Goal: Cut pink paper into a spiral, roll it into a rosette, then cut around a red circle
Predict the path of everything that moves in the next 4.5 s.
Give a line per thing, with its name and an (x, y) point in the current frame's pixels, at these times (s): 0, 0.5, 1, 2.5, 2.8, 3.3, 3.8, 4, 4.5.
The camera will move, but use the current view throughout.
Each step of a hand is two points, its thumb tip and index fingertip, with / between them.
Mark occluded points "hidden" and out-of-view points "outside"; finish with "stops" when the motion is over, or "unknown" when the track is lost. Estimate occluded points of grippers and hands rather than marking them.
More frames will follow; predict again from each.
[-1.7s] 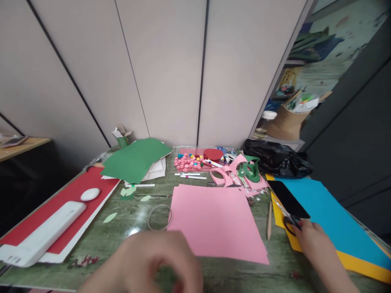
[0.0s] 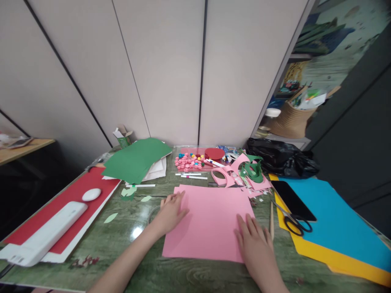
pink paper sheet: (214, 221) (213, 219) (214, 220) hidden (214, 197) (208, 199) (193, 176) (193, 177) (208, 152)
left hand: (187, 209)/(185, 193) (184, 197)/(182, 188) (186, 208)/(188, 202) (190, 163)/(203, 167) (180, 181)/(189, 179) (179, 206)/(179, 199) (164, 196)/(163, 187) (165, 196)/(165, 188) (182, 162)/(183, 157)

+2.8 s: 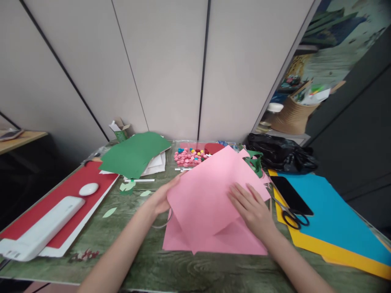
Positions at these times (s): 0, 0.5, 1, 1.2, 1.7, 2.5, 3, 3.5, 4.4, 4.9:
pink paper sheet: (215, 192) (208, 194) (193, 172) (193, 172) (210, 147) (220, 174) (222, 179) (223, 183) (223, 187) (222, 187)
left hand: (180, 176)/(189, 174) (180, 201)/(179, 193) (164, 191)/(163, 181) (165, 190)/(164, 183) (183, 157)/(184, 152) (211, 163)/(212, 163) (211, 158)/(213, 156) (211, 159)/(212, 163) (210, 159)/(209, 168) (209, 159)/(207, 168)
right hand: (242, 204)/(227, 195) (239, 202)/(226, 189) (258, 184)/(258, 182) (265, 183)/(263, 187) (256, 161)/(253, 141) (234, 157)/(250, 134) (236, 158)/(236, 154) (246, 153)/(246, 151) (247, 153)/(248, 153) (251, 154)/(256, 157)

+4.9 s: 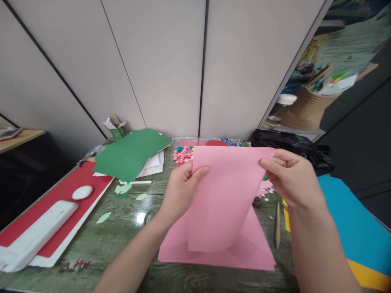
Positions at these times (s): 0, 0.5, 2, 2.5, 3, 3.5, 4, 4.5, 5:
pink paper sheet: (224, 196) (223, 196) (222, 196) (222, 197) (224, 201) (219, 196) (218, 192) (219, 195) (211, 187)
left hand: (207, 167)/(205, 177) (206, 167)/(204, 178) (207, 168)/(206, 178) (208, 168)/(207, 176) (209, 169)/(206, 179) (207, 166)/(206, 174) (203, 163)/(204, 168) (202, 162)/(203, 168) (191, 156)/(195, 161)
right hand: (259, 161)/(266, 165) (262, 159)/(262, 155) (266, 156)/(266, 151) (270, 156)/(273, 142) (273, 156)/(280, 140) (266, 155)/(280, 139) (264, 154)/(270, 141) (253, 159)/(261, 143) (263, 159)/(267, 145)

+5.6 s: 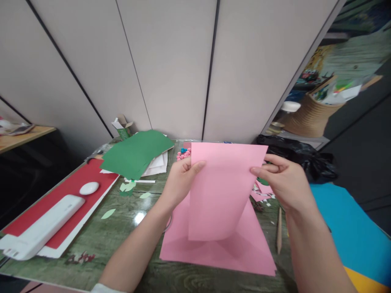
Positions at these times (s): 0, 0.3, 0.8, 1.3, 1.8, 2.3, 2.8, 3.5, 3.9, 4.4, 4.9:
pink paper sheet: (221, 190) (220, 191) (217, 185) (219, 189) (218, 186) (215, 181) (219, 183) (234, 177) (241, 175) (227, 164) (227, 161)
left hand: (206, 162)/(205, 169) (204, 160)/(206, 166) (199, 157)/(204, 160) (198, 157)/(203, 158) (198, 155)/(200, 149) (195, 154)/(197, 148) (205, 161)/(206, 156) (212, 172)/(209, 158) (213, 173)/(210, 157) (201, 160)/(197, 147) (202, 160)/(200, 152)
right hand: (250, 169)/(253, 157) (248, 166)/(250, 154) (243, 168)/(245, 155) (245, 170)/(247, 155) (242, 170)/(243, 155) (239, 170)/(240, 157) (246, 167)/(244, 158) (268, 159)/(273, 163) (276, 157)/(281, 162) (253, 165)/(253, 163) (253, 163)/(254, 168)

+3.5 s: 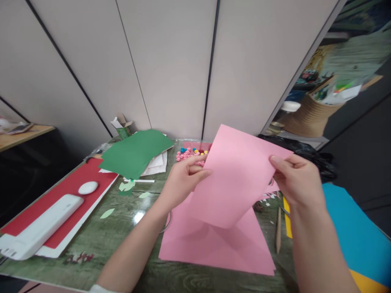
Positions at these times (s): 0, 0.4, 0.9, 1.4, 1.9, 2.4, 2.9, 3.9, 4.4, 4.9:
pink paper sheet: (233, 177) (240, 174) (226, 163) (226, 161) (223, 157) (222, 156) (220, 155) (223, 155) (229, 152) (227, 150)
left hand: (212, 172)/(209, 158) (213, 173)/(210, 157) (201, 160)/(196, 146) (202, 160)/(199, 151) (199, 158)/(196, 151) (197, 157)/(195, 152) (196, 157)/(194, 151) (199, 166)/(202, 150) (201, 176)/(206, 148) (200, 175)/(204, 145)
right hand: (268, 159)/(273, 163) (276, 157)/(281, 162) (253, 165)/(253, 163) (252, 163)/(254, 168) (251, 164)/(250, 164) (250, 163)/(250, 165) (249, 162)/(249, 166) (248, 164)/(250, 171) (255, 164)/(258, 168) (254, 166)/(256, 169)

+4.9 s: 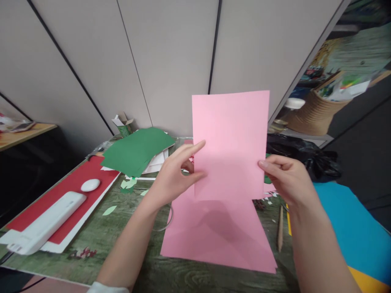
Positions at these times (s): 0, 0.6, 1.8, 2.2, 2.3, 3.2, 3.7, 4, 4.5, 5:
pink paper sheet: (230, 147) (232, 144) (231, 134) (227, 134) (226, 134) (225, 131) (221, 130) (221, 130) (219, 130) (218, 127)
left hand: (202, 173)/(207, 143) (203, 175)/(206, 141) (205, 172)/(210, 150) (202, 171)/(207, 148) (202, 171)/(207, 148) (204, 170)/(208, 148) (202, 168)/(204, 146) stops

